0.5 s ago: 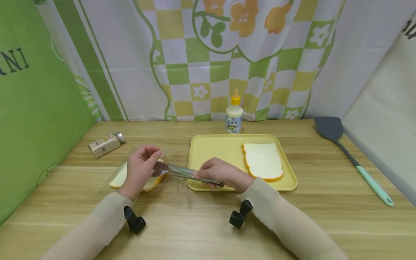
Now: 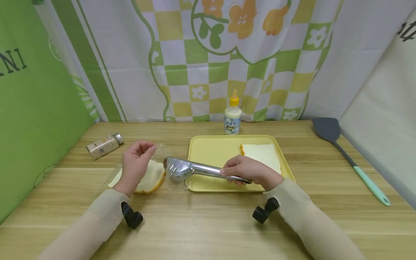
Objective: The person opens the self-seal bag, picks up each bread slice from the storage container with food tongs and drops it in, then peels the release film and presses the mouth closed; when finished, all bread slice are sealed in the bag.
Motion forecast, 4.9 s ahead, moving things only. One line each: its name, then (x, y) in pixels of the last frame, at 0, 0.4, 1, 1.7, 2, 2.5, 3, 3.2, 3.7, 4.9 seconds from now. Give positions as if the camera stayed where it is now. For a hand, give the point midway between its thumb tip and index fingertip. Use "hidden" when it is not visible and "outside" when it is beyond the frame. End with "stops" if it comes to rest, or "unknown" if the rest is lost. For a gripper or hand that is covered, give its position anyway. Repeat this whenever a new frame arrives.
metal food tongs: (205, 170) (236, 162) (297, 158) (328, 164) (323, 161) (319, 164) (316, 153) (311, 148) (288, 144) (265, 165)
white bread slice: (261, 159) (261, 159) (261, 159) (261, 159) (261, 159) (261, 159) (259, 153) (256, 150) (248, 149) (243, 152)
left hand: (158, 145) (158, 144) (170, 152) stops
right hand: (224, 174) (255, 169) (315, 166) (352, 173) (342, 170) (334, 174) (328, 163) (326, 160) (307, 157) (280, 178)

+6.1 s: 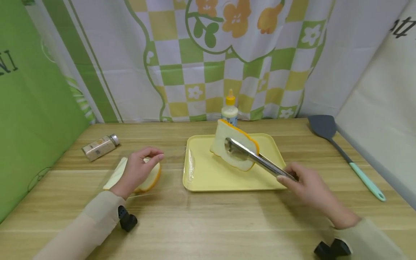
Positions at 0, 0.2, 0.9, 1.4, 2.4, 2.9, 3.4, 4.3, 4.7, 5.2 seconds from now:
metal food tongs: (263, 162) (257, 163) (238, 179) (219, 178) (198, 177) (193, 179) (185, 174) (175, 174) (187, 170) (200, 167)
clear self-seal bag: (147, 172) (147, 172) (147, 172) (148, 172) (147, 175) (147, 178) (152, 175) (154, 174) (159, 172) (163, 170)
white bread slice: (133, 174) (133, 174) (133, 174) (133, 174) (128, 176) (126, 180) (133, 177) (136, 180) (147, 181) (153, 181)
white bread slice: (235, 146) (228, 150) (199, 173) (181, 175) (162, 178) (158, 182) (147, 178) (138, 175) (150, 175) (156, 175)
right hand: (282, 177) (277, 177) (258, 188) (238, 184) (217, 182) (213, 182) (202, 178) (193, 176) (202, 173) (218, 170)

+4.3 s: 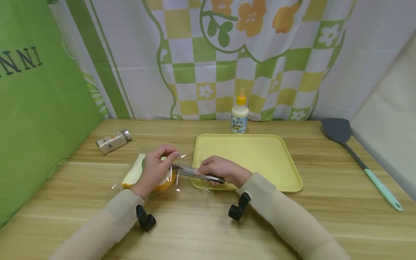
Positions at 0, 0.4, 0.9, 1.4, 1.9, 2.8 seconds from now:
metal food tongs: (185, 171) (197, 167) (208, 166) (210, 167) (204, 167) (231, 169)
clear self-seal bag: (164, 170) (169, 168) (173, 167) (173, 168) (168, 169) (168, 169)
white bread slice: (147, 176) (157, 176) (163, 177) (159, 176) (152, 174) (155, 175)
white bread slice: (148, 170) (159, 171) (165, 171) (160, 170) (152, 168) (155, 169)
left hand: (182, 153) (175, 149) (173, 148) (181, 150) (185, 153) (181, 149)
right hand: (201, 174) (211, 171) (227, 170) (228, 170) (220, 171) (250, 174)

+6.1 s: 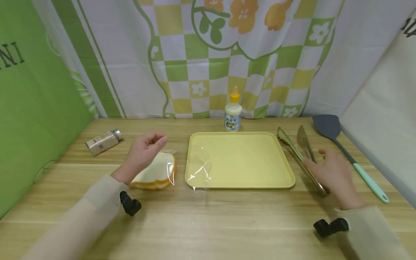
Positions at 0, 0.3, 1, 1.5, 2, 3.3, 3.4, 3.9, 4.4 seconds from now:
left hand: (172, 139) (185, 134) (203, 149) (202, 149) (202, 153) stops
right hand: (306, 151) (262, 140) (207, 145) (207, 148) (210, 155) (211, 157) (211, 157) (209, 153) (208, 155)

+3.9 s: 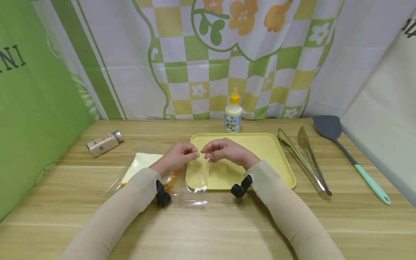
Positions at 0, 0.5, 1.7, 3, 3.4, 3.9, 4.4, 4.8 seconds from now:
thin release film strip: hidden (207, 177) (208, 164) (217, 178) (222, 185) (229, 186) (232, 180) (234, 175)
left hand: (202, 156) (202, 156) (196, 152) (194, 144) stops
right hand: (209, 154) (209, 156) (220, 157) (245, 177) (256, 182) (270, 179) (283, 166) (287, 159)

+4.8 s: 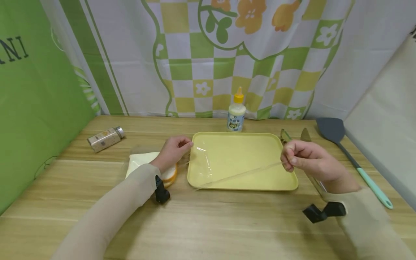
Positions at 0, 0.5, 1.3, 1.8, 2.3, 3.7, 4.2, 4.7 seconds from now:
clear self-seal bag: (166, 167) (166, 166) (166, 165) (167, 165) (167, 158) (171, 140) (178, 135) (186, 133)
white bread slice: hidden (153, 173) (153, 172) (154, 172) (157, 170) (169, 146) (173, 142) (180, 144)
white bread slice: (152, 167) (153, 167) (153, 166) (153, 166) (157, 163) (160, 148) (165, 145) (177, 150)
thin release film strip: (240, 175) (256, 161) (251, 194) (244, 202) stops
left hand: (196, 144) (196, 143) (196, 143) (195, 140) (190, 129) (165, 86) (164, 76) (163, 74)
right hand: (292, 161) (307, 154) (286, 190) (283, 178) (256, 173) (202, 161) (218, 142) (238, 121)

